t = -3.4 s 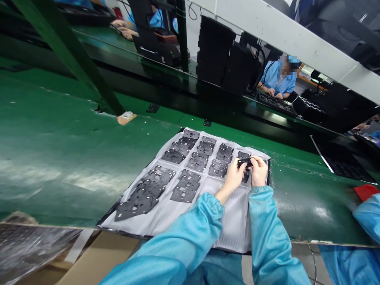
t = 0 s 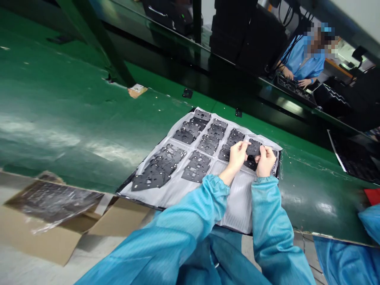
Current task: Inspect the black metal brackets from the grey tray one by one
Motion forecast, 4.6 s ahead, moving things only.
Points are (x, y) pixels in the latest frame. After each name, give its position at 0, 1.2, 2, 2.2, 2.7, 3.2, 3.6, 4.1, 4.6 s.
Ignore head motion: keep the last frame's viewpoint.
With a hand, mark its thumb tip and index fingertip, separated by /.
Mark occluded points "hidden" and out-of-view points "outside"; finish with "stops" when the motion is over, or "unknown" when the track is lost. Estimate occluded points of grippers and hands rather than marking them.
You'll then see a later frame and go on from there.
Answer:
black metal bracket: (254, 148) (232, 157) (193, 177) (187, 186) stops
black metal bracket: (188, 93) (188, 93) (188, 93) (188, 93) (214, 104) (283, 147) (265, 153) stops
left hand: (249, 142)/(251, 145) (223, 150)/(224, 151) (185, 177)/(193, 171) (194, 136)/(199, 132) (213, 109)/(206, 100) (265, 139)/(261, 138) (258, 151)/(255, 151) stops
right hand: (262, 147)/(260, 149) (262, 148)/(253, 146) (242, 154)/(240, 154) (241, 155)/(239, 157) (234, 159)/(233, 162) (282, 149)/(276, 145) (268, 150)/(265, 149) stops

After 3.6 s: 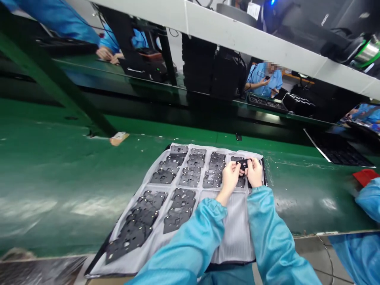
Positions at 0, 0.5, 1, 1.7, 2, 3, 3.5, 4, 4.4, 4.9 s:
left hand: (241, 163)/(238, 164) (241, 163)/(240, 164) (240, 164)/(240, 164) (239, 164)/(240, 164) (238, 165)/(241, 164) (238, 161)/(237, 161) (236, 160)/(236, 162) stops
right hand: (249, 160)/(247, 160) (251, 162)/(248, 160) (251, 162)/(247, 159) (250, 160)/(249, 162) (251, 160)/(250, 162) (239, 165)/(241, 165) (238, 165)/(240, 168) (237, 166)/(238, 173) stops

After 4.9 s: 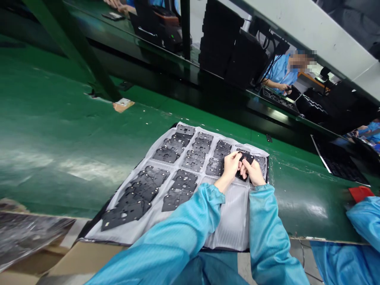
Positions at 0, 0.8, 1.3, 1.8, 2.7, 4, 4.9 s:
black metal bracket: (246, 158) (248, 157) (248, 157) (245, 158) (249, 159) (250, 160) (259, 162)
left hand: (242, 153)/(242, 157) (246, 156)/(246, 148) (244, 152)/(244, 151) (241, 152)/(243, 152) (247, 156)/(247, 153) (244, 155)/(244, 151) (241, 147)/(240, 148)
right hand: (244, 159)/(242, 166) (246, 158)/(244, 165) (245, 160)/(243, 167) (247, 158)/(247, 157) (255, 156)/(255, 153) (259, 158)/(257, 158) (265, 159)/(263, 161)

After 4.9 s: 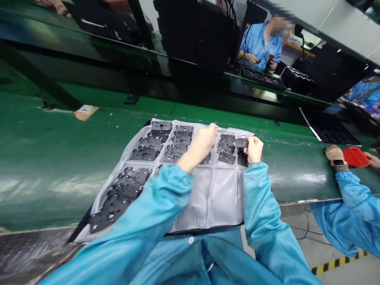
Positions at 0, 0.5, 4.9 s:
black metal bracket: (242, 143) (230, 144) hidden
black metal bracket: (131, 100) (131, 100) (215, 158)
left hand: (217, 131)/(217, 132) (151, 265)/(149, 275) (207, 168)/(210, 154)
right hand: (248, 139)/(246, 142) (235, 136)/(230, 137) (200, 151)/(203, 143)

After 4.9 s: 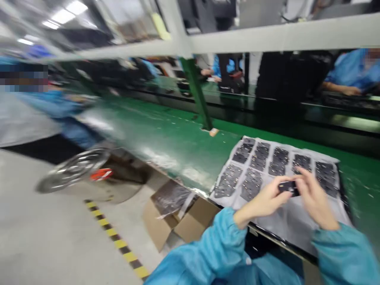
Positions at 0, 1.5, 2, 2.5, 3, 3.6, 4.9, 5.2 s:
black metal bracket: (289, 188) (307, 220) (322, 213) (296, 165) stops
left hand: (301, 197)/(302, 185) (298, 225)/(300, 211) (318, 212)/(315, 202) unknown
right hand: (295, 178)/(294, 171) (311, 219)/(319, 224) (322, 216)/(337, 219) (300, 163)/(300, 161) (307, 165)/(305, 166) (309, 166)/(306, 166) stops

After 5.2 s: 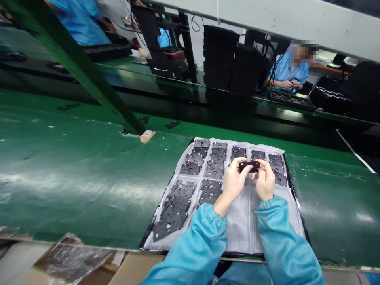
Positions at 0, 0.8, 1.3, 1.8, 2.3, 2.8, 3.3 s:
left hand: (250, 166)/(247, 161) (250, 167)/(248, 164) (248, 163)/(249, 161) (243, 162)/(245, 162) (241, 163)/(244, 162) (244, 165)/(246, 160) (244, 160)/(244, 161)

